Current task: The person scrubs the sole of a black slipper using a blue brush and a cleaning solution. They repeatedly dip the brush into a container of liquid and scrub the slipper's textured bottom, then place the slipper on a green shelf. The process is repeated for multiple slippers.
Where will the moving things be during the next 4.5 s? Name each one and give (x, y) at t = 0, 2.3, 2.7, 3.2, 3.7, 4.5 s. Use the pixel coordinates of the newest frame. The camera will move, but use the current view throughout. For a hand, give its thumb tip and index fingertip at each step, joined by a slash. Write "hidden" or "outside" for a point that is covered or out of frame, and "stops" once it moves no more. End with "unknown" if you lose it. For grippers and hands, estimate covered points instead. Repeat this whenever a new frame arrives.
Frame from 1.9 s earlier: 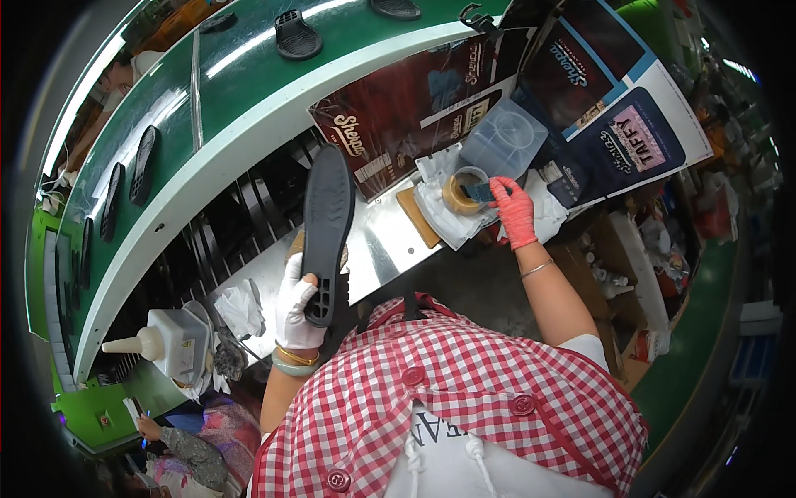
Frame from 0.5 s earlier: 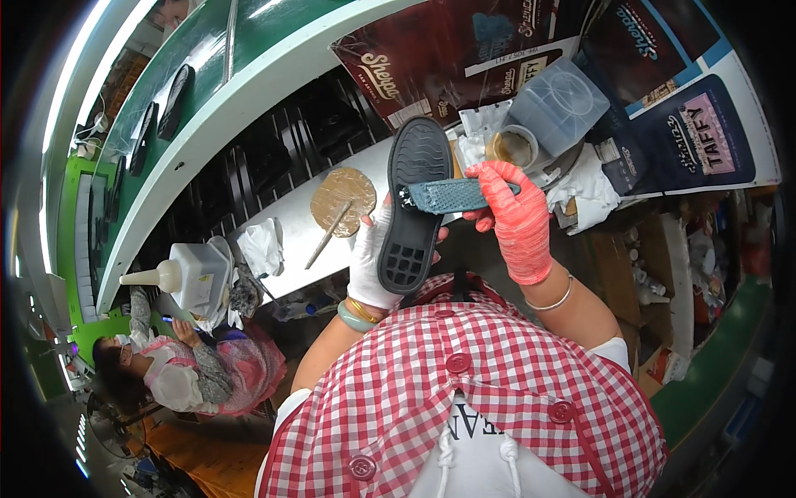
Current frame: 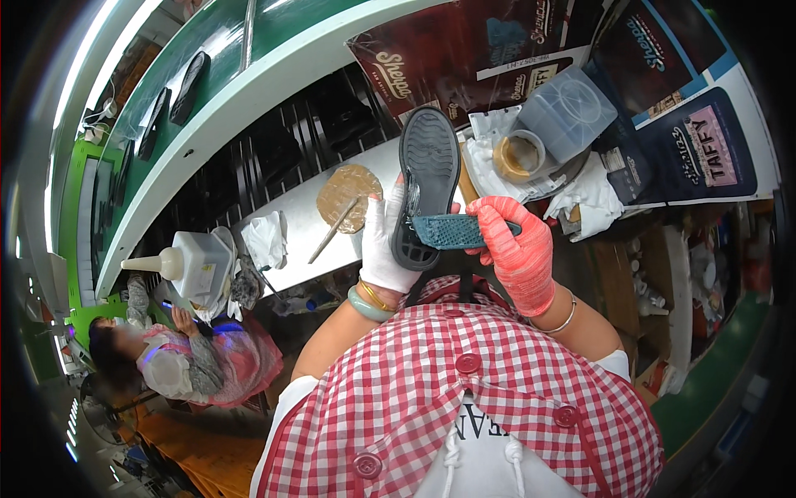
blue brush: (458, 232) (531, 162) (506, 181) (469, 209) (499, 165) (483, 210)
black slipper sole: (427, 187) (406, 232) (415, 204) (434, 183) (443, 186) (448, 182)
left hand: (366, 195)/(412, 170) (373, 239)/(405, 238) (381, 219)/(419, 213) (392, 212)/(439, 196) (413, 240)/(450, 211) (403, 213)/(451, 201)
right hand: (483, 211)/(469, 210) (542, 156)/(540, 154) (541, 166)/(527, 167) (502, 193)/(482, 186) (535, 152)/(519, 142) (513, 190)/(496, 192)

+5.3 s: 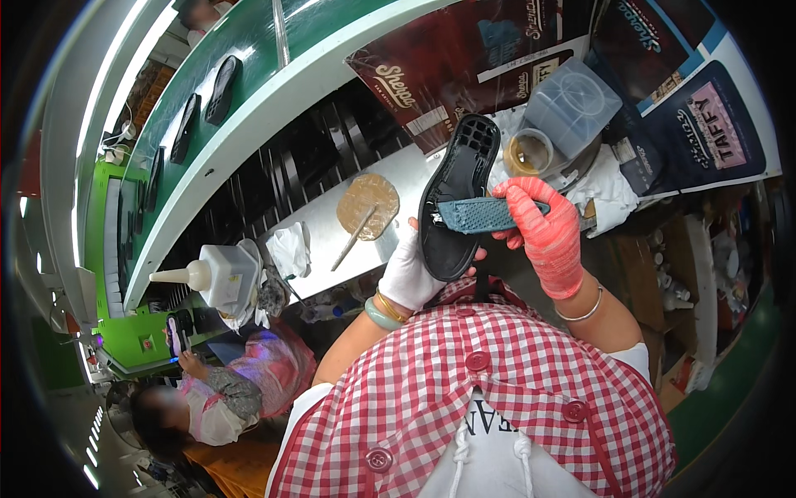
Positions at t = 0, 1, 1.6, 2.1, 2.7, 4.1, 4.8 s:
blue brush: (483, 214) (433, 258) (456, 260) (426, 256) (534, 143) (530, 164) (541, 155)
black slipper sole: (456, 197) (460, 252) (462, 258) (457, 252) (388, 179) (310, 25) (310, 25)
black slipper sole: (223, 90) (223, 90) (223, 90) (223, 90) (223, 90) (207, 123) (397, 204)
left hand: (405, 216)/(460, 208) (420, 220)/(453, 240) (417, 221)/(444, 253) (414, 221)/(443, 250) (313, 201)/(345, 192) (225, 171)/(228, 120) (376, 215)/(405, 204)
right hand: (513, 191)/(497, 193) (428, 233)/(432, 234) (461, 244)/(462, 245) (462, 268)/(450, 246) (585, 160)/(569, 135) (563, 161)/(556, 159) (554, 147)/(553, 148)

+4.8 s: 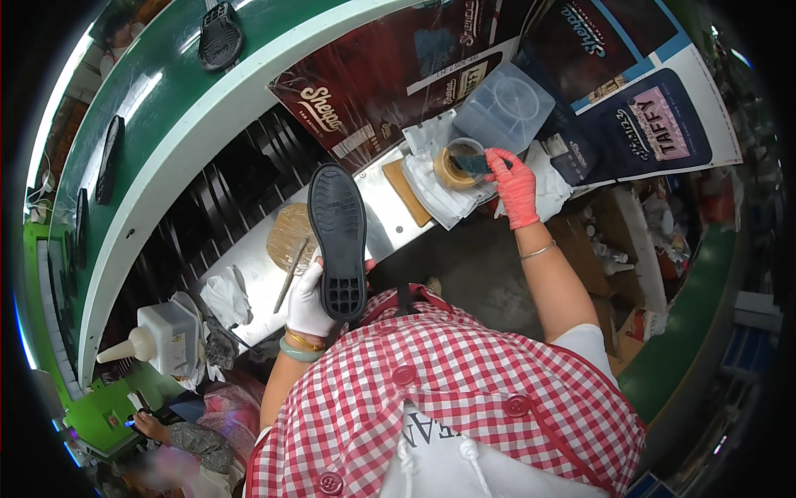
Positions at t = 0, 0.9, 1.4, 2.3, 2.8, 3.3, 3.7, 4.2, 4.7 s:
blue brush: (475, 163) (404, 220) (402, 266) (413, 293) (394, 299) (444, 253) (484, 175) (479, 171) (416, 244)
black slipper sole: (338, 242) (368, 236) (361, 233) (410, 283) (409, 293) (386, 279) (347, 264) (362, 261) (380, 236)
left hand: (318, 257)/(344, 238) (302, 251)/(362, 224) (307, 244)/(359, 212) (360, 233)/(420, 244) (366, 235)/(418, 267) (359, 245)/(390, 251) (315, 270)/(344, 253) (337, 272)/(367, 262) (344, 257)/(387, 238)
right hand: (490, 154)/(486, 153) (432, 195)/(416, 199) (423, 242)/(410, 244) (417, 262)/(413, 268) (389, 276)/(387, 279) (466, 228)/(459, 233) (501, 164)/(497, 162) (498, 155)/(492, 156) (444, 222)/(427, 216)

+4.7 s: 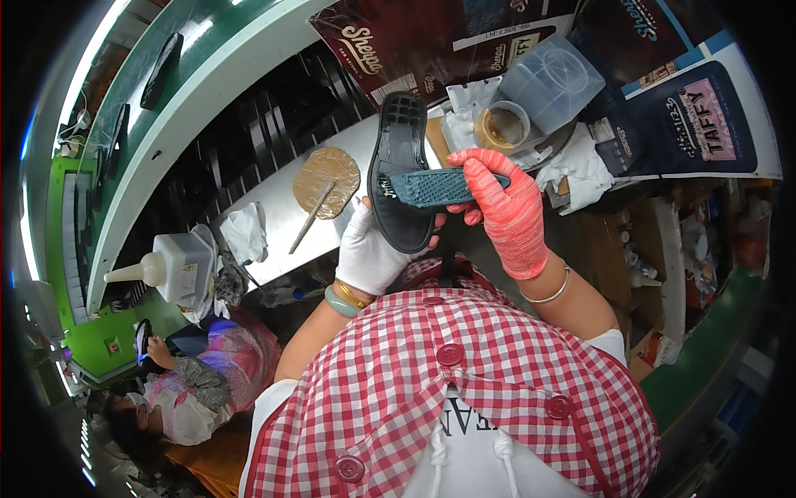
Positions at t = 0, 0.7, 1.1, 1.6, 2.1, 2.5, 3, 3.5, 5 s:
blue brush: (439, 187) (461, 140) (461, 139) (437, 220) (420, 240) (404, 233) (439, 236) (472, 227) (541, 146)
black slipper sole: (402, 172) (410, 182) (409, 191) (405, 185) (427, 201) (429, 222) (439, 233) (428, 234) outside
left hand: (365, 195)/(412, 183) (385, 224)/(430, 204) (382, 229)/(430, 213) (366, 215)/(416, 196) (365, 200)/(419, 206) (412, 258)/(421, 211) (397, 195)/(429, 224) (383, 201)/(417, 225) (232, 11)/outside
right hand: (472, 166)/(455, 160) (494, 122)/(478, 119) (493, 116)/(476, 118) (464, 194)/(447, 198) (436, 207)/(425, 219) (404, 205)/(408, 207) (443, 213)/(441, 216) (494, 204)/(488, 204) (580, 164)/(573, 151)

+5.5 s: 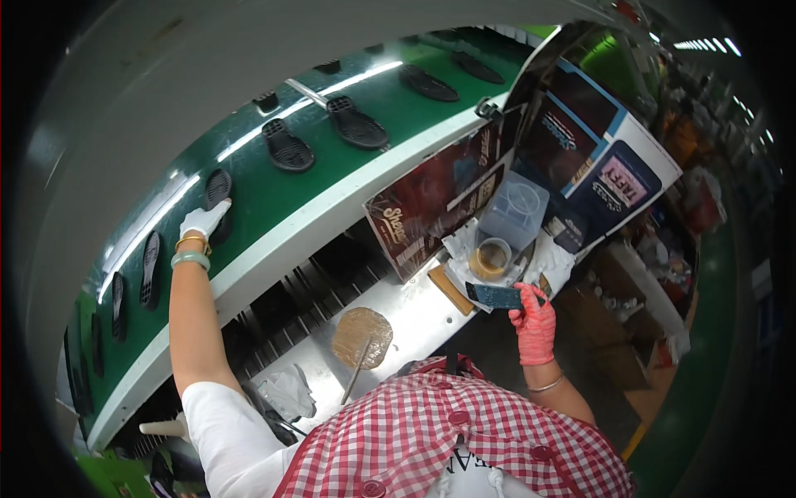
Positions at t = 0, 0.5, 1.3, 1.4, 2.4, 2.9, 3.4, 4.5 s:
blue brush: (499, 296) (516, 269) (505, 256) (505, 256) (474, 302) (476, 325) (486, 337) (486, 355)
black slipper sole: (218, 203) (246, 227) (433, 323) (434, 323) (446, 320) (435, 311) (458, 318) (483, 358)
left hand: (229, 203)/(206, 215) (239, 265)/(238, 237) (419, 334)/(437, 326) (420, 333)/(437, 325) (408, 331)/(445, 319) (401, 329)/(431, 304) (414, 321)/(452, 308) (451, 319)/(483, 346)
right hand: (528, 289)/(521, 287) (531, 259)/(528, 260) (513, 250)/(509, 250) (513, 250)/(509, 250) (487, 283)/(478, 289) (488, 309)/(479, 313) (496, 320)/(487, 323) (490, 337)/(482, 341)

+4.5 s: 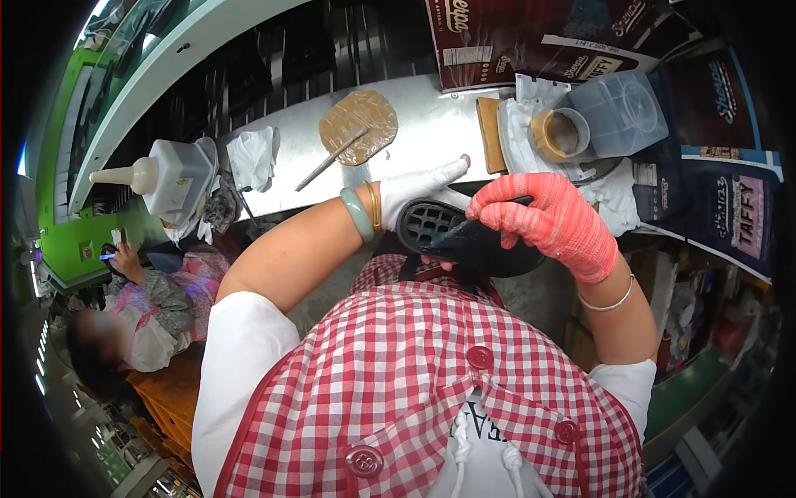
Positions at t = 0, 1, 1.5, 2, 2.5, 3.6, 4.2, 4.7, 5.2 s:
blue brush: (468, 233) (576, 147) (535, 164) (500, 167) (542, 137) (490, 226) (467, 224) (491, 226) (504, 239)
black slipper sole: (470, 237) (417, 162) (433, 155) (458, 145) (475, 156) (466, 168) (454, 223) (469, 229) (460, 230)
left hand: (464, 158)/(482, 222) (377, 166)/(417, 166) (391, 159)/(435, 160) (412, 161)/(465, 158) (433, 184)/(475, 177) (409, 164)/(458, 171) (447, 187)/(473, 201) (446, 179)/(469, 202) (436, 175)/(454, 212)
right hand: (490, 212)/(477, 211) (592, 143)/(588, 142) (576, 154)/(561, 154) (538, 158)/(518, 150) (578, 131)/(560, 124) (515, 214)/(500, 207) (478, 200)/(468, 199) (505, 204)/(495, 205) (521, 221)/(510, 221)

